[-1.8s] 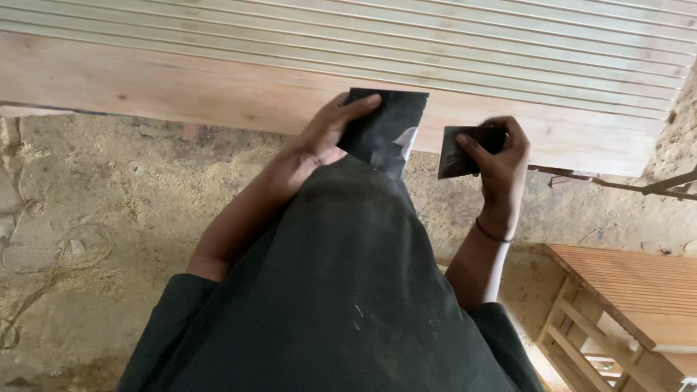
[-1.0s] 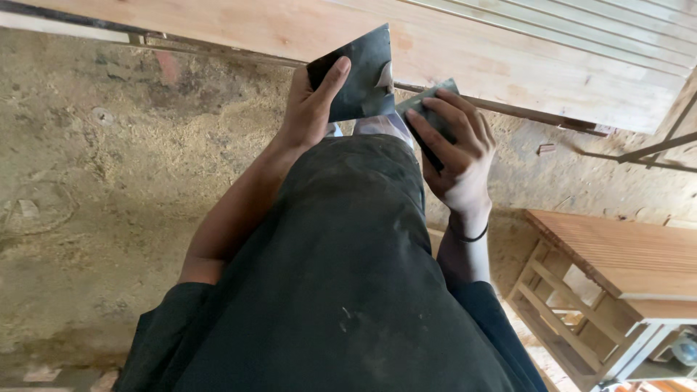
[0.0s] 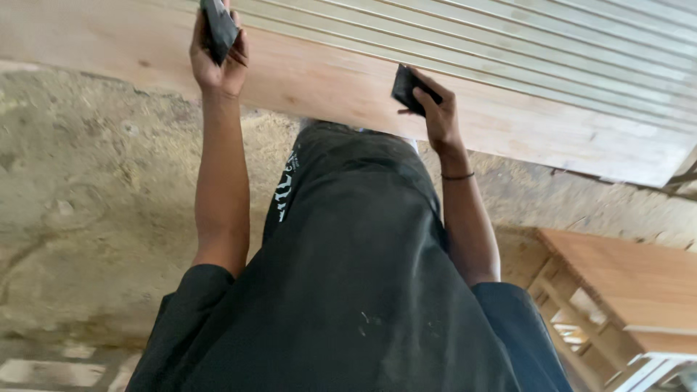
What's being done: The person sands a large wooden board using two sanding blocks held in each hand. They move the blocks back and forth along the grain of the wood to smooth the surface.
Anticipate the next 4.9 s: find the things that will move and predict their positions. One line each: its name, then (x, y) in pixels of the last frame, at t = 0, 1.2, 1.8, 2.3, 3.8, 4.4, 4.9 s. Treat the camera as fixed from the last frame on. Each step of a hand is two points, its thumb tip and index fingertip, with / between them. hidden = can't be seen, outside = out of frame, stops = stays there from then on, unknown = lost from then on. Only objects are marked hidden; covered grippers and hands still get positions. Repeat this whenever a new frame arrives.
large dark scraper blade with putty smear: (219, 29) (279, 67) (281, 67) (280, 70) (284, 76) stops
small dark scraper blade: (413, 90) (424, 74) (418, 66) (417, 68) (461, 9) stops
left hand: (197, 19)/outside (267, 47)/(289, 44) (269, 46)/(289, 41) (270, 48)/(292, 47) (274, 55)/(295, 51) (272, 55)/(293, 53) (272, 59)/(291, 56)
right hand: (416, 89)/(409, 70) (417, 85)/(415, 65) (410, 71)/(411, 54) (405, 77)/(403, 55) (453, 21)/outside (451, 22)/outside (450, 21)/outside

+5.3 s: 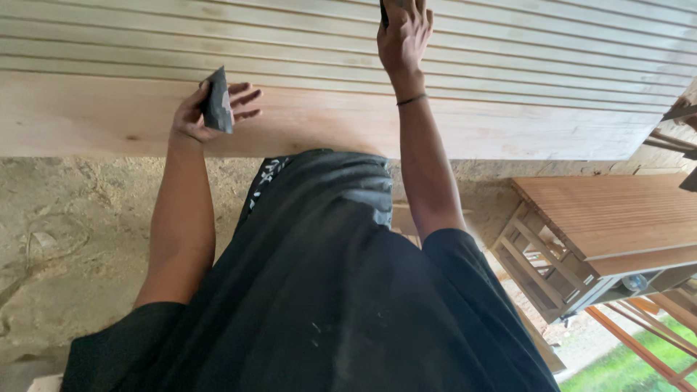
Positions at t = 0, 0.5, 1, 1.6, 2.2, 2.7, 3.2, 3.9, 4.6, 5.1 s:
large dark scraper blade with putty smear: (217, 102) (217, 110) (213, 107) (215, 110) stops
small dark scraper blade: (395, 5) (402, 8) (402, 3) outside (433, 14) (436, 12) (438, 11) (396, 7) outside outside
left hand: (200, 83)/(224, 77) (200, 93)/(225, 86) (194, 89)/(215, 81) (197, 87)/(227, 80) (202, 98)/(226, 93) (202, 97)/(224, 92) (197, 92)/(220, 83) (201, 94)/(227, 84) stops
right hand: (390, 9)/outside (396, 18)/outside (397, 12)/outside (369, 4)/outside (421, 26)/outside (426, 24)/outside (438, 17)/outside (396, 13)/outside (337, 3)/outside outside

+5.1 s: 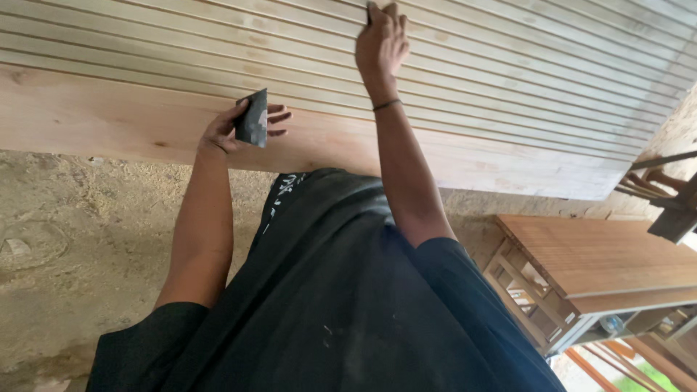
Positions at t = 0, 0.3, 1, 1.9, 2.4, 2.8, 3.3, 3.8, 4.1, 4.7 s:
large dark scraper blade with putty smear: (253, 120) (251, 122) (252, 122) (243, 125) (246, 125) (240, 125) (240, 122) (244, 121) (256, 102) (362, 88)
small dark scraper blade: (375, 14) (391, 15) (417, 18) (439, 30) (396, 5) (417, 16) (410, 18) (391, 3) (348, 53) (439, 144)
left hand: (241, 100)/(268, 94) (240, 101)/(268, 96) (241, 102)/(272, 103) (235, 105)/(269, 111) (236, 106)/(267, 109) (232, 105)/(266, 113) (232, 101)/(264, 109) (235, 104)/(262, 102) (239, 86)/(261, 76) (342, 69)/(357, 58)
right hand: (372, 18)/(371, 6) (390, 19)/(385, 1) (409, 30)/(404, 4) (431, 42)/(425, 16) (393, 17)/(390, 2) (411, 26)/(406, 4) (401, 39)/(393, 12) (391, 11)/outside (346, 58)/(335, 33) (434, 159)/(425, 133)

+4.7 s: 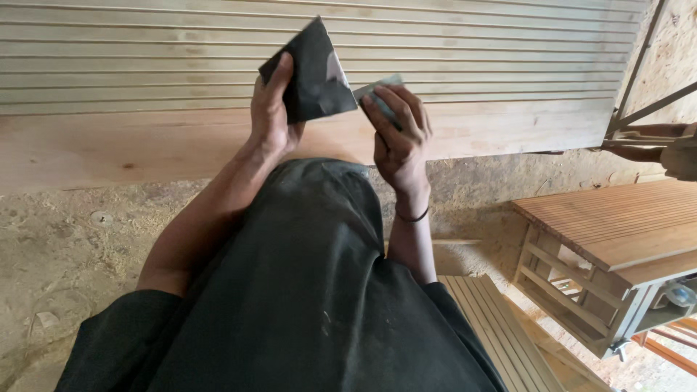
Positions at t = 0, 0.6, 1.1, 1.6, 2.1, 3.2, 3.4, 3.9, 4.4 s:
large dark scraper blade with putty smear: (309, 76) (328, 90) (278, 74) (253, 132) (311, 146) (309, 157) stops
small dark scraper blade: (383, 101) (377, 124) (363, 153) (425, 112) (461, 66) (468, 18) (467, 19) (471, 16) (475, 16)
left hand: (284, 62)/(301, 55) (324, 78)/(325, 97) (249, 60)/(253, 49) (237, 128)/(254, 111) (295, 132)/(311, 129) (292, 143)/(309, 142) stops
right hand: (386, 118)/(365, 93) (374, 140)/(358, 116) (361, 159)/(347, 137) (431, 112)/(422, 98) (457, 68)/(452, 53) (455, 35)/(456, 6) (456, 35)/(452, 12) (460, 29)/(457, 5) (468, 21)/(465, 5)

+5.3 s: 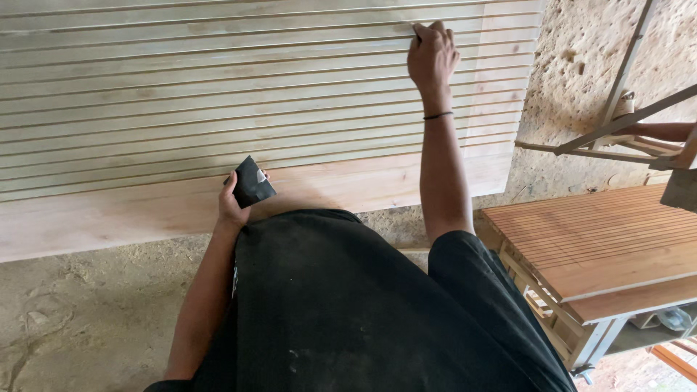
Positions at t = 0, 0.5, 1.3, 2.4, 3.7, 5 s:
small dark scraper blade: (424, 35) (426, 29) (429, 28) (424, 11) (417, 17) (404, 15)
right hand: (417, 37)/(416, 28) (420, 37)/(415, 20) (426, 31)/(417, 21) (414, 23)/outside (412, 19)/(401, 5) (403, 23)/(390, 4)

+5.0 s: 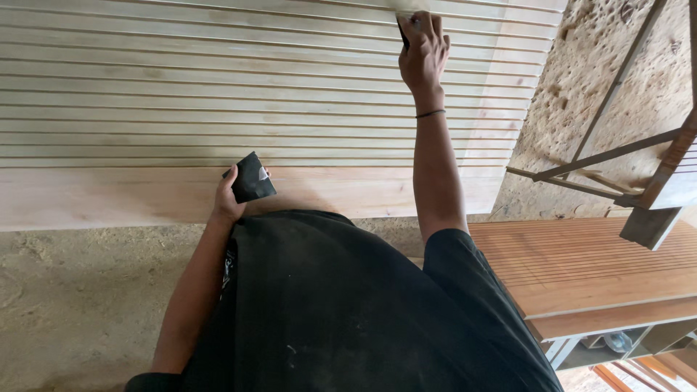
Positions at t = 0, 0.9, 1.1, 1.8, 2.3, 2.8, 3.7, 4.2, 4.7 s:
small dark scraper blade: (413, 28) (378, 35) (370, 91) (411, 165) (375, 114) (365, 52) (358, 45) (338, 36) (402, 73)
right hand: (411, 36)/(400, 16) (380, 36)/(372, 17) (363, 97)/(358, 76) (406, 173)/(401, 155) (367, 124)/(361, 101) (348, 56)/(345, 34) (353, 51)/(347, 38) (329, 36)/(327, 32) (390, 78)/(386, 58)

